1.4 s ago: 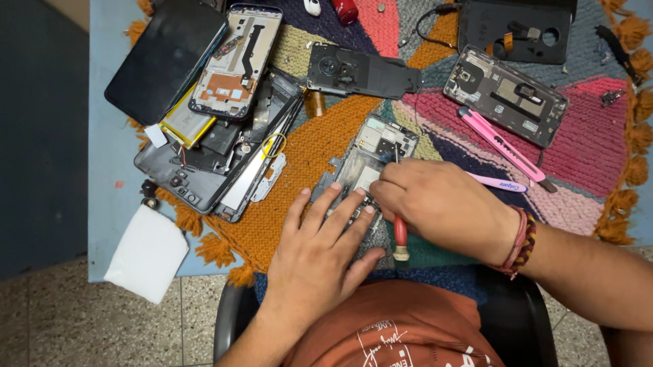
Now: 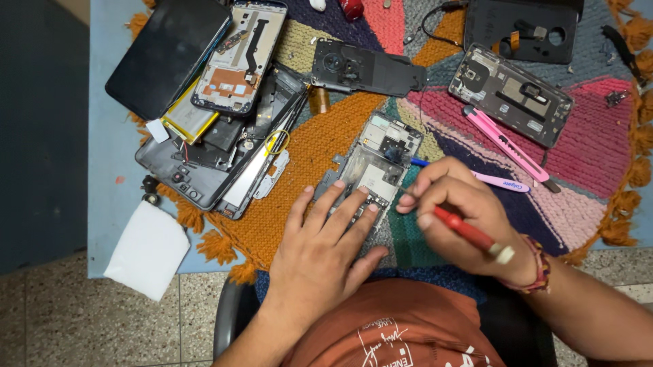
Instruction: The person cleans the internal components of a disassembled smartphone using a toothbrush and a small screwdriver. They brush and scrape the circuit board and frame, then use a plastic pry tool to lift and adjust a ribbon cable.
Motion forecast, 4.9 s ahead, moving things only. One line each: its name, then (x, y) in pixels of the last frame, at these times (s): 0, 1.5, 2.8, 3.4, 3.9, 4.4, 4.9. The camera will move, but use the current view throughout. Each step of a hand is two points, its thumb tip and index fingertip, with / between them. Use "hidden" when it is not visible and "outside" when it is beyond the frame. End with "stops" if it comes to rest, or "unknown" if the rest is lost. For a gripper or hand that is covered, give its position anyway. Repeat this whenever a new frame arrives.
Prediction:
red-handled screwdriver: (454, 223) (435, 229) stops
right hand: (420, 217)/(421, 218) (403, 224)/(415, 222) stops

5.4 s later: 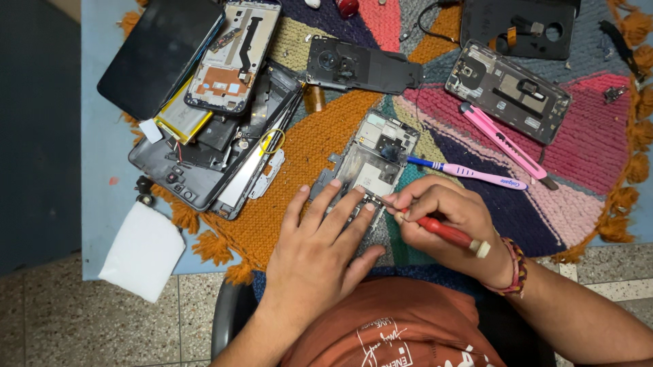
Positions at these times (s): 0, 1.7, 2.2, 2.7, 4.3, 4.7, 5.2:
red-handled screwdriver: (432, 224) (431, 225) (433, 226) (432, 225) (432, 224) (432, 223) (444, 219)
right hand: (399, 220)/(412, 220) (397, 223)/(411, 220) (398, 221)/(410, 219) (398, 223)/(412, 221) (397, 220)/(411, 218) (399, 218)/(411, 216) (408, 204)/(408, 201)

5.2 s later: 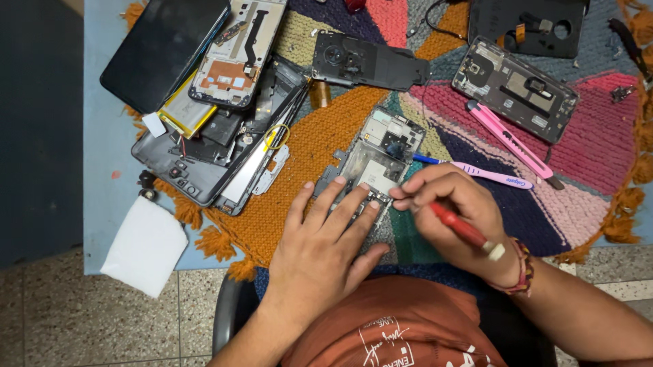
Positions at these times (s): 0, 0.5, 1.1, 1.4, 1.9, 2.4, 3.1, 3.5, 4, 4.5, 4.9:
red-handled screwdriver: (450, 219) (407, 220) (398, 225) (402, 220) (410, 216) (399, 222) (471, 195) (503, 204) (468, 193) (472, 187) (472, 187)
left hand: (381, 251)/(373, 205) (381, 250)/(373, 206) (383, 250)/(373, 205) (382, 250)/(372, 206) (381, 249)/(373, 205) (383, 248)/(373, 205) (382, 249)/(374, 204) (381, 245)/(372, 207) (378, 232)/(370, 207) (383, 234)/(373, 202) (380, 227)/(371, 205)
right hand: (413, 203)/(414, 201) (401, 211)/(382, 190) (393, 213)/(386, 190) (391, 208)/(390, 193) (402, 212)/(394, 190) (394, 203)/(386, 188) (441, 182)/(446, 177) (470, 193)/(467, 180) (486, 199)/(474, 174) (522, 159)/(535, 141) (522, 165)/(530, 141)

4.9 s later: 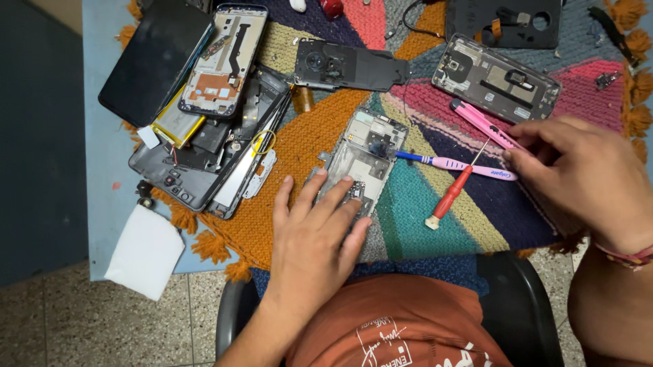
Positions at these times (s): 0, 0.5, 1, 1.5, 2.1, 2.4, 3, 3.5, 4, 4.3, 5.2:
red-handled screwdriver: (460, 180) (460, 180) (460, 180) (460, 180) (465, 174) (508, 116) (478, 138) stops
pink utility knife: (496, 134) (522, 131) (551, 127) (512, 131) stops
blue and pink toothbrush: (443, 163) (443, 163) (443, 163) (443, 163) (443, 163) (443, 163) (444, 173) (463, 165) (437, 196) (436, 199) (434, 189)
left hand: (366, 224)/(357, 202) (364, 222)/(356, 202) (368, 227)/(362, 205) (361, 224)/(357, 204) (354, 234)/(364, 213) (360, 225)/(359, 201) (362, 226)/(361, 200) stops
right hand: (510, 156)/(517, 131) (536, 151)/(545, 121) (534, 150)/(546, 131) (494, 175)/(500, 148) (480, 174)/(483, 153) (517, 133)/(535, 118) (474, 193)/(476, 164) (484, 182)/(496, 162) (464, 213)/(452, 189) (465, 217)/(445, 195) (463, 209)/(445, 187)

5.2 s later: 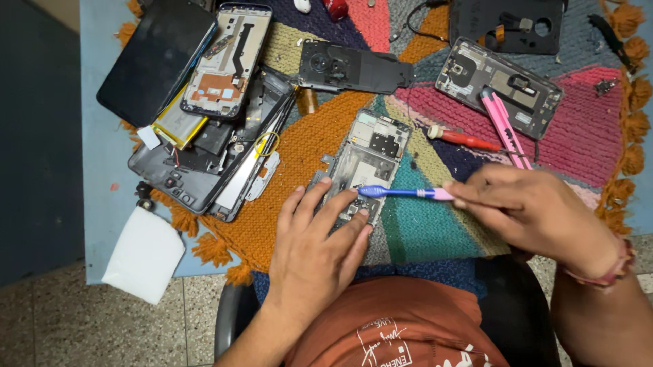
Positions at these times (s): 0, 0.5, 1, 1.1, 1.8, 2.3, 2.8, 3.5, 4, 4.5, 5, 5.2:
blue and pink toothbrush: (435, 194) (436, 204) (433, 201) (432, 199) (437, 213) (387, 347) hidden hidden (423, 211) (432, 226) (429, 209) (431, 205)
right hand: (463, 213)/(445, 191) (464, 217)/(448, 197) (460, 218)/(443, 198) (461, 218)/(442, 195) (464, 226)/(442, 204) (424, 307)/(401, 297) (367, 330)/(345, 325) (376, 323)/(356, 316) (457, 234)/(437, 208) (464, 243)/(438, 220) (461, 228)/(443, 209) (461, 226)/(443, 204)

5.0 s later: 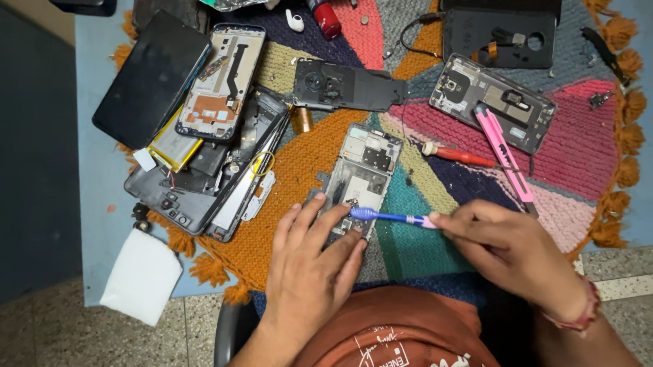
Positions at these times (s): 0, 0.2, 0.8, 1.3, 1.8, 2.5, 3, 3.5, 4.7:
pink utility knife: (505, 158) (505, 158) (505, 158) (505, 158) (505, 158) (507, 157) (555, 143) (588, 192) (476, 258)
blue and pink toothbrush: (424, 221) (427, 217) (437, 198) (518, 130) stops
silver opened phone frame: (360, 183) (360, 183) (360, 183) (360, 189) (369, 198) (371, 197) (373, 196) (368, 191) (374, 209)
left hand: (360, 249)/(357, 233) (361, 249)/(357, 233) (373, 259)/(356, 231) (362, 254)/(353, 233) (356, 265)/(355, 228) (364, 259)/(351, 210) (354, 251)/(343, 205) (334, 240)/(341, 211) (361, 264)/(353, 228)
right hand: (456, 240)/(438, 221) (457, 238)/(438, 216) (460, 221)/(452, 195) (533, 169)/(537, 143) (525, 175)/(541, 157) (517, 186)/(529, 159) (552, 180)/(575, 144) (564, 203)/(573, 194) (434, 224)/(440, 216)

